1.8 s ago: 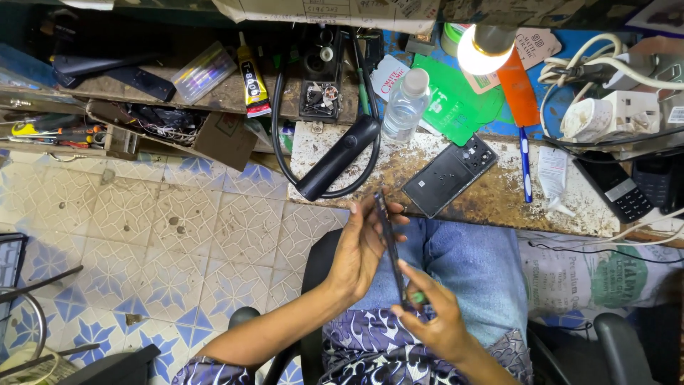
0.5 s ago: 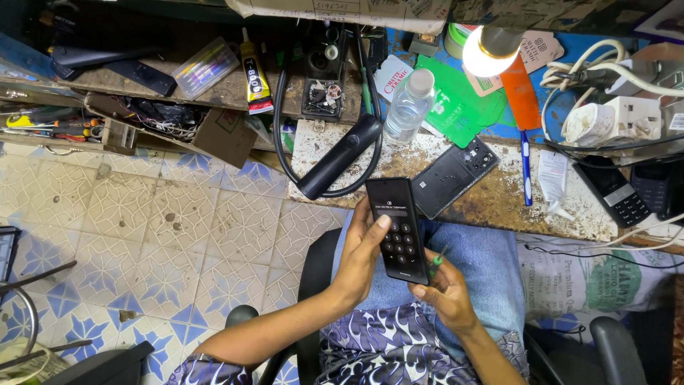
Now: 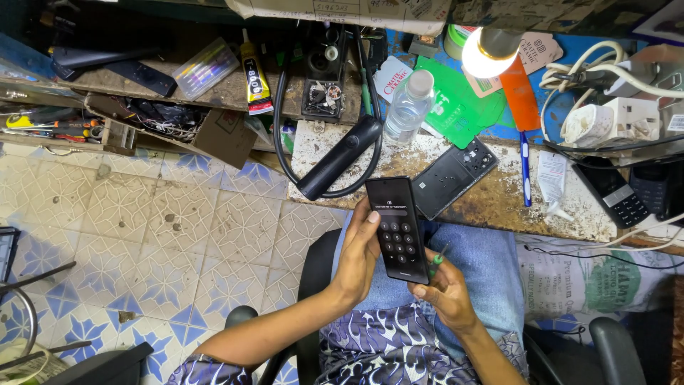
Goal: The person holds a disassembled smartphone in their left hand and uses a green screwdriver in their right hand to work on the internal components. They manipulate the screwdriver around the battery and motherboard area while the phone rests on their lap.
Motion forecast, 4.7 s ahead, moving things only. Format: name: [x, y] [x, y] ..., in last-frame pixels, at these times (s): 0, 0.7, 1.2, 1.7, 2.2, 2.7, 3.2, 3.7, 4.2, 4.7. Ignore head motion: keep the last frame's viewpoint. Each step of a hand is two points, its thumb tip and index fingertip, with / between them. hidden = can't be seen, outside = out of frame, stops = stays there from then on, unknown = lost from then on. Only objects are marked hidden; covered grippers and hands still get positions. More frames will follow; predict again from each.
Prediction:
black smartphone with exposed internals: [398, 231] [391, 237] [393, 236] [384, 233] [383, 221] [394, 219] [402, 210] [407, 210] stops
green screwdriver: [436, 263] [422, 278] [422, 277] [399, 285] [467, 219] [522, 198] [515, 192] [510, 197] stops
left hand: [375, 214]/[382, 189] [411, 236]/[386, 197] [415, 237]/[399, 202] [375, 213]/[405, 209] [356, 196]/[407, 183] [365, 189]/[421, 181] [376, 181]/[433, 170] [382, 177]/[437, 170] stops
right hand: [416, 288]/[414, 248] [402, 294]/[408, 254] [401, 294]/[409, 255] [381, 302]/[389, 258] [468, 237]/[475, 216] [518, 199]/[526, 190] [526, 196]/[525, 188] [525, 200]/[519, 190] stops

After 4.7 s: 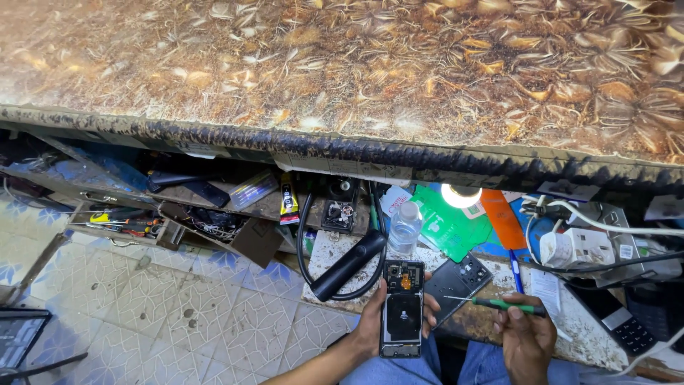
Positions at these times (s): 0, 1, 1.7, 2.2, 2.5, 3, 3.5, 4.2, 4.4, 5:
green screwdriver: [500, 306] [498, 303] [497, 305] [498, 303] [495, 302] [494, 301] [494, 302] [488, 300] [494, 301] [466, 314]
left hand: [382, 279]/[430, 277] [380, 283]/[430, 279] [381, 283]/[431, 281] [381, 282]/[432, 280] [382, 282]/[431, 280] [377, 277]/[425, 273] stops
right hand: [514, 309]/[507, 299] [513, 306]/[505, 296] [511, 308]/[504, 298] [510, 306]/[502, 297] [509, 307]/[503, 297] [506, 305]/[504, 298] [506, 303]/[501, 296] [501, 301]/[495, 297] [509, 303]/[503, 296] [478, 320]/[476, 309]

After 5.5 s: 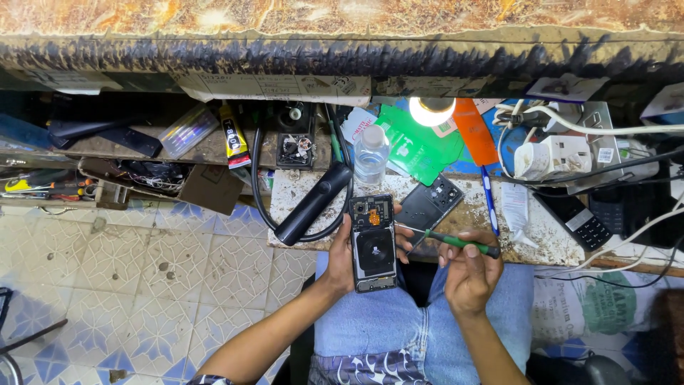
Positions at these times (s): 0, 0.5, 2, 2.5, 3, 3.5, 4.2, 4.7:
black smartphone with exposed internals: [374, 244] [374, 244] [383, 256] [382, 256] [382, 254] [381, 253] [381, 250] [379, 246]
green screwdriver: [453, 241] [457, 234] [432, 203] [427, 204] [422, 203] [420, 205] [424, 207] [440, 236]
left hand: [344, 213]/[401, 206] [348, 215]/[401, 209] [354, 218]/[410, 224] [357, 218]/[411, 236] [363, 218]/[404, 227] [361, 216]/[403, 225] [358, 215]/[405, 227] [350, 211]/[405, 228]
right hand: [469, 244]/[462, 235] [471, 238]/[468, 232] [419, 213]/[415, 206] [411, 215]/[407, 210] [410, 217]/[406, 207] [406, 218]/[406, 208] [421, 217]/[418, 202] [449, 247]/[449, 237]

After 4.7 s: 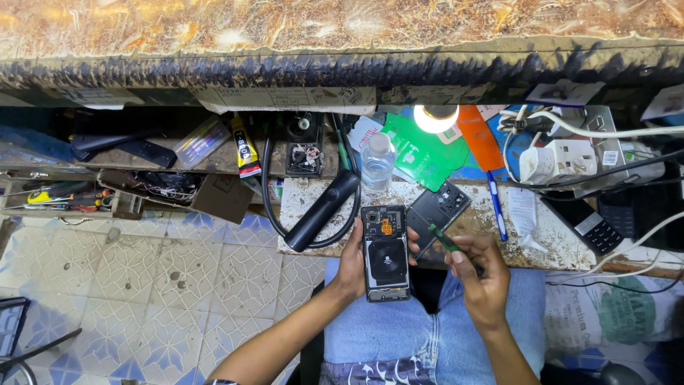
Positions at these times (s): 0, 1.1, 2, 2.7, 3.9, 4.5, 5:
green screwdriver: [447, 243] [438, 246] [436, 248] [436, 247] [430, 234] [427, 228] [428, 229]
left hand: [357, 219]/[412, 235] [359, 220]/[412, 237] [359, 220]/[411, 236] [360, 222]/[410, 230] [362, 227]/[407, 234] [359, 226]/[398, 209] [360, 224]/[405, 234]
right hand: [456, 254]/[456, 244] [444, 256]/[444, 248] [441, 259]/[441, 251] [441, 259]/[439, 251] [429, 248]/[433, 234] [431, 236]/[449, 235] [428, 244]/[438, 228]

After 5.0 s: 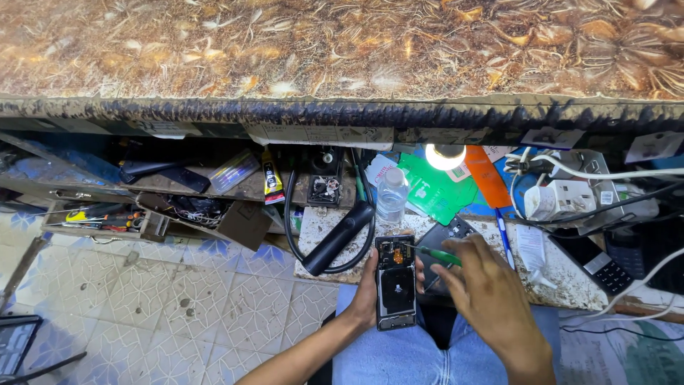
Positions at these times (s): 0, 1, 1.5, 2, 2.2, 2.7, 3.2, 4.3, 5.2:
green screwdriver: [439, 255] [447, 256] [440, 258] [444, 257] [444, 256] [448, 255] [460, 252] [456, 253] [452, 258]
left hand: [375, 248]/[417, 260] [374, 247]/[418, 259] [375, 246]/[418, 258] [375, 246]/[419, 261] [374, 245]/[419, 260] [373, 246]/[411, 234] [373, 245]/[419, 241] stops
right hand: [440, 268]/[449, 254] [443, 264]/[454, 257] [441, 267]/[445, 256] [440, 266]/[444, 254] [441, 264]/[446, 254] [447, 263]/[450, 255] [464, 261]/[468, 254] [453, 259]/[459, 253] [450, 266]/[453, 257]

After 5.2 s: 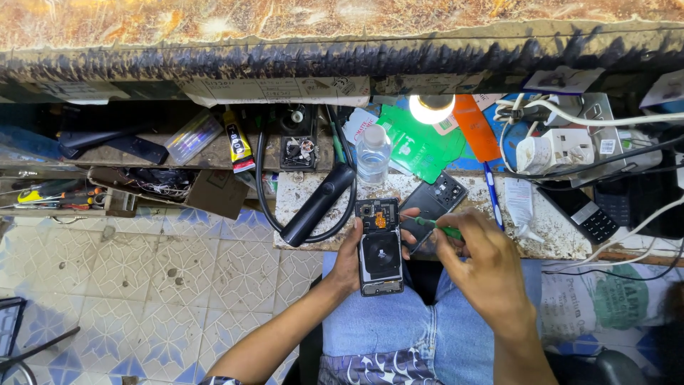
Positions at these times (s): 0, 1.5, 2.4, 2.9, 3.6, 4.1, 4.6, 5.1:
green screwdriver: [440, 227] [440, 228] [437, 226] [436, 229] [442, 224] [475, 202] [459, 200] [459, 201]
left hand: [357, 219]/[404, 203] [363, 229]/[407, 212] [364, 230]/[412, 223] [363, 228]/[412, 223] [362, 226]/[415, 226] [349, 217]/[397, 205] stops
right hand: [438, 235]/[442, 226] [440, 235]/[461, 237] [440, 239]/[450, 223] [437, 241]/[444, 224] [437, 232]/[450, 224] [474, 192]/[474, 194] [456, 194]/[454, 194] [457, 196]/[455, 197]

